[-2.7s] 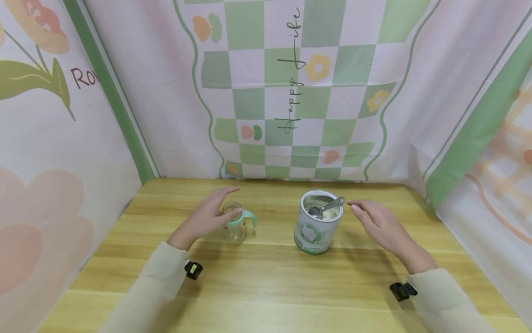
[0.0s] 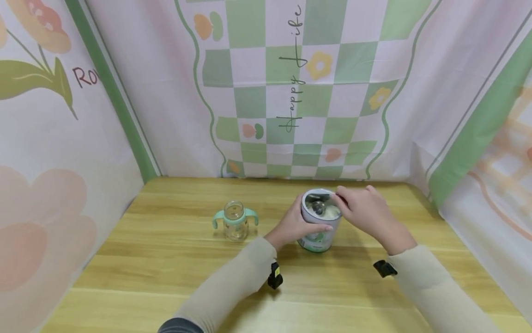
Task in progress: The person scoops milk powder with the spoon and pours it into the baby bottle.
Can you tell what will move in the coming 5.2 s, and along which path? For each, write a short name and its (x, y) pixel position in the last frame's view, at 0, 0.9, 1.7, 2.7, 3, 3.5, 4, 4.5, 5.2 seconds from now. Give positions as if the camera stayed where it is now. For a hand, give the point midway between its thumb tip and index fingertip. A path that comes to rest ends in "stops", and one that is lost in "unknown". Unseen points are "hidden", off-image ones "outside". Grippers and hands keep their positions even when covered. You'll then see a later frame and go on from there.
metal measuring spoon: (326, 203) (319, 209) (324, 206) (327, 202) (329, 201) (331, 204) (332, 200) (329, 194) (312, 192)
left hand: (334, 208) (334, 208) (334, 208) (334, 208) (334, 208) (334, 208) (333, 209) (329, 205) (307, 196)
right hand: (348, 202) (334, 209) (339, 202) (356, 200) (359, 198) (360, 200) (362, 198) (360, 193) (344, 191)

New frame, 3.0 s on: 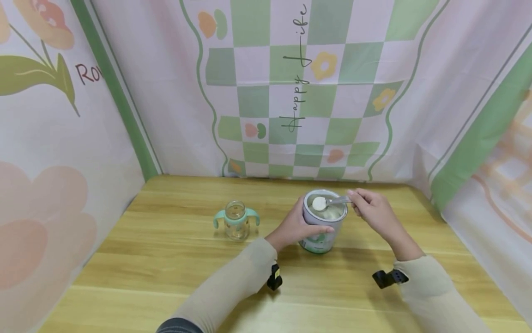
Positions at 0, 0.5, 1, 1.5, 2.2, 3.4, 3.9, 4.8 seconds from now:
metal measuring spoon: (331, 202) (333, 205) (334, 201) (331, 195) (315, 193) (268, 194) (253, 195) (245, 204)
left hand: (336, 209) (336, 209) (335, 210) (331, 206) (309, 197) (252, 208) (254, 213) (253, 212)
right hand: (362, 200) (363, 202) (365, 199) (363, 194) (347, 192) (299, 194) (280, 195) (266, 205)

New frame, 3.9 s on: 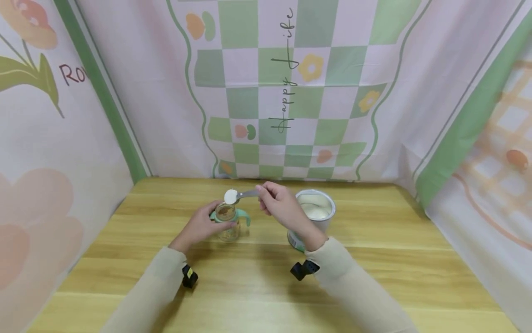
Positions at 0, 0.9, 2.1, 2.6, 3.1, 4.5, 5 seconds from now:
metal measuring spoon: (242, 195) (234, 204) (233, 210) (233, 210) (233, 210) (244, 198) (261, 193)
right hand: (269, 195) (255, 205) (251, 213) (251, 213) (251, 213) (266, 197) (285, 192)

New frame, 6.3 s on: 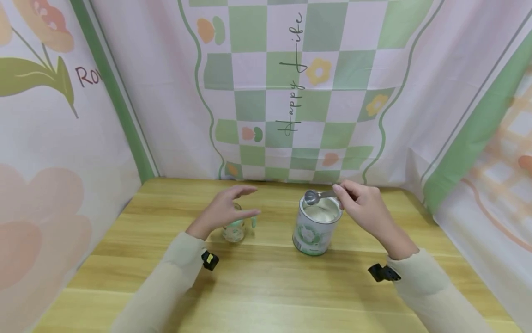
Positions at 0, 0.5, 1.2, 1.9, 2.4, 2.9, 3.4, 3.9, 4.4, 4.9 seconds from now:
metal measuring spoon: (322, 195) (326, 203) (324, 207) (320, 210) (318, 214) (317, 211) (321, 207) (322, 205) stops
left hand: (269, 201) (293, 204) (316, 207) (328, 205) stops
right hand: (349, 195) (349, 202) (343, 207) (337, 210) (333, 214) (334, 209) (346, 206) (349, 204) stops

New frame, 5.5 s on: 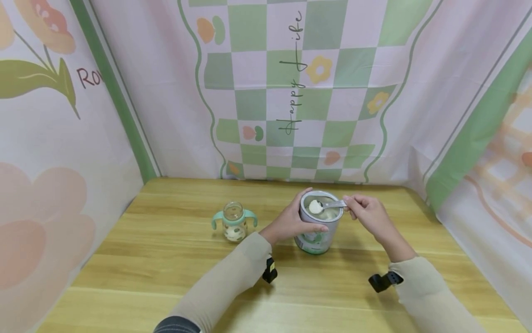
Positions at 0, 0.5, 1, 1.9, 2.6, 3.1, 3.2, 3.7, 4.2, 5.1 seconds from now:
metal measuring spoon: (327, 205) (329, 201) (327, 196) (312, 193) (292, 193) (273, 194) (270, 195) (259, 196) (250, 196) (241, 205)
left hand: (330, 205) (330, 206) (328, 205) (314, 205) (282, 196) (265, 201) (261, 202) (251, 212) stops
right hand: (356, 203) (358, 199) (359, 195) (343, 192) (324, 191) (300, 191) (296, 191) (287, 193) (277, 193) (260, 201)

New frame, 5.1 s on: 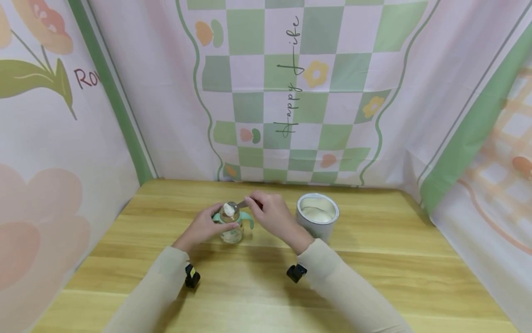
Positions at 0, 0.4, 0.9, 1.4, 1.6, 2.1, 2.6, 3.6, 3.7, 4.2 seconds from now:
metal measuring spoon: (238, 206) (237, 210) (237, 211) (236, 212) (236, 212) (237, 212) (238, 210) (250, 195) (253, 195) (269, 194)
right hand: (257, 203) (254, 208) (252, 213) (252, 216) (252, 217) (252, 216) (253, 213) (275, 195) (278, 194) (295, 194)

